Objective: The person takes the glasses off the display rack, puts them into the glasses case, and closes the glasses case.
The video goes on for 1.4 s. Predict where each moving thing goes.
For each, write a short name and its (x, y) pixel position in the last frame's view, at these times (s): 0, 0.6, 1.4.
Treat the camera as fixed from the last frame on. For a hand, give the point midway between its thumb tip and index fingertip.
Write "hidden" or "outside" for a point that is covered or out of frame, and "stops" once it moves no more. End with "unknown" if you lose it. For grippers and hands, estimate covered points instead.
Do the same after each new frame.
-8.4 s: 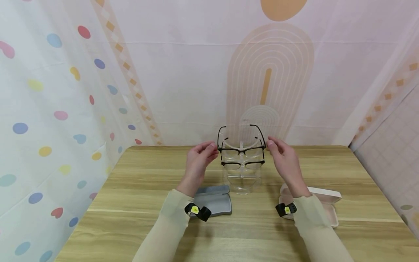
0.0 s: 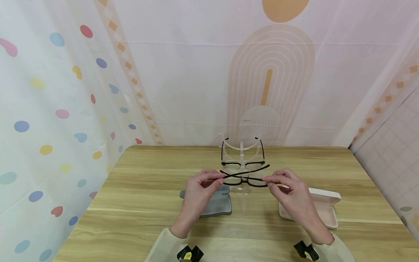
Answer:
black full-rim glasses: (245, 179) (244, 180) (237, 184)
left hand: (215, 178) (214, 181) (204, 186)

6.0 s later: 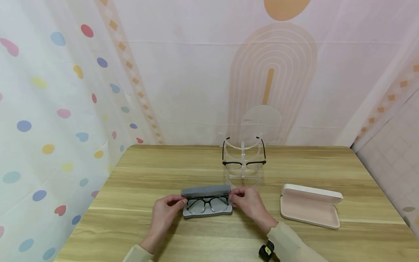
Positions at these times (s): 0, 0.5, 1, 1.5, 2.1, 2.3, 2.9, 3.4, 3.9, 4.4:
left hand: (177, 199) (176, 199) (176, 199) (175, 200) (168, 192) (169, 189) (176, 188) (178, 190) (178, 192) (178, 196)
right hand: (219, 196) (221, 197) (219, 199) (219, 199) (226, 189) (221, 186) (213, 185) (212, 187) (213, 191) (213, 196)

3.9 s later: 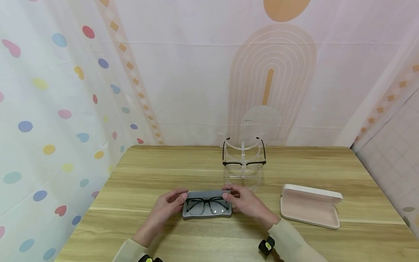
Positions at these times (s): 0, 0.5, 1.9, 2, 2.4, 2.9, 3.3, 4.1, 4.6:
left hand: (178, 192) (178, 196) (179, 205) (179, 207) (177, 203) (182, 188) (191, 178) (205, 159) (208, 155)
right hand: (213, 191) (213, 196) (213, 205) (214, 206) (223, 197) (244, 181) (255, 171) (262, 154) (261, 151)

